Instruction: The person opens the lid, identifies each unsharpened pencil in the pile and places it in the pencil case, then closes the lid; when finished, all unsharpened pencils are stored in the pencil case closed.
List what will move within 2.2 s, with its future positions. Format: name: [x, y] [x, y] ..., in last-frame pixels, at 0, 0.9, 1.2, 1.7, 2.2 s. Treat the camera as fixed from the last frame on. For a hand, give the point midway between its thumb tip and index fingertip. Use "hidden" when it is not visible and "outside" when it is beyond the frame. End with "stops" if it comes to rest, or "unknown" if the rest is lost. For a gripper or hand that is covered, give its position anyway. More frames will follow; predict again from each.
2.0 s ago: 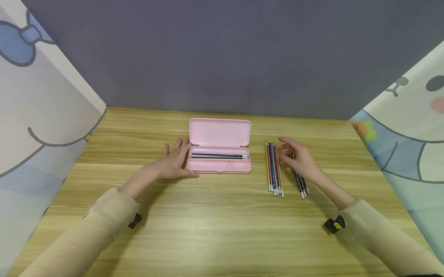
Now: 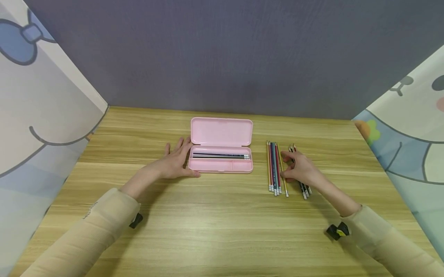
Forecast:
yellow pencil: [283, 170] [284, 166] [284, 158] [272, 142] [246, 134]
right hand: [284, 165] [287, 159] [286, 152] [273, 140] [248, 135]

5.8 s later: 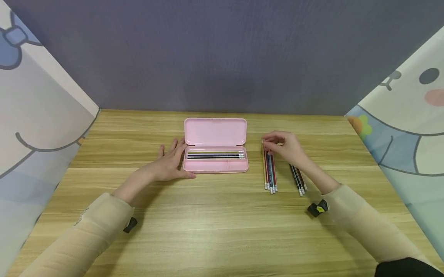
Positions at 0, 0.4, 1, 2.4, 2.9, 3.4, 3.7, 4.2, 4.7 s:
red striped pencil: [274, 167] [274, 167] [275, 166] [278, 167] [278, 166] [280, 169] [282, 171] stops
right hand: [264, 142] [273, 148] [278, 153] [274, 159] [274, 161] [274, 162] [274, 161] [276, 160] [276, 158]

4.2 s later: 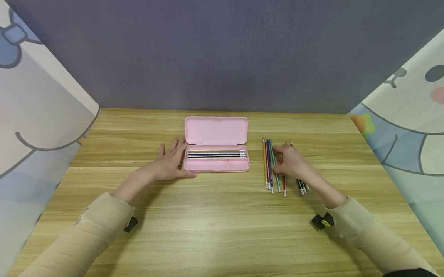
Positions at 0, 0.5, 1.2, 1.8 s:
teal pencil: [275, 165] [276, 164] [279, 155] [271, 140]
right hand: [277, 159] [278, 157] [281, 149] [272, 133]

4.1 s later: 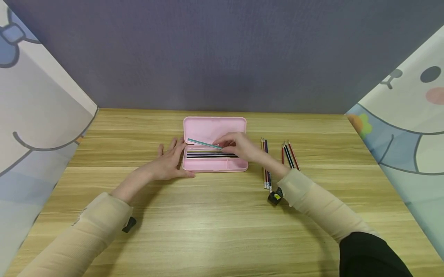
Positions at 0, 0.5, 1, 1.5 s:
right hand: [216, 148] [217, 152] [220, 149] [230, 144]

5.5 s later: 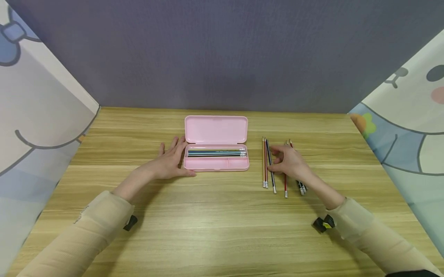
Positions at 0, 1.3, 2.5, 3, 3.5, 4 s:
dark blue striped pencil: [271, 166] [274, 164] [271, 144] [262, 134] [252, 128] [241, 128]
right hand: [271, 159] [275, 156] [272, 135] [263, 127] [252, 122] [240, 123]

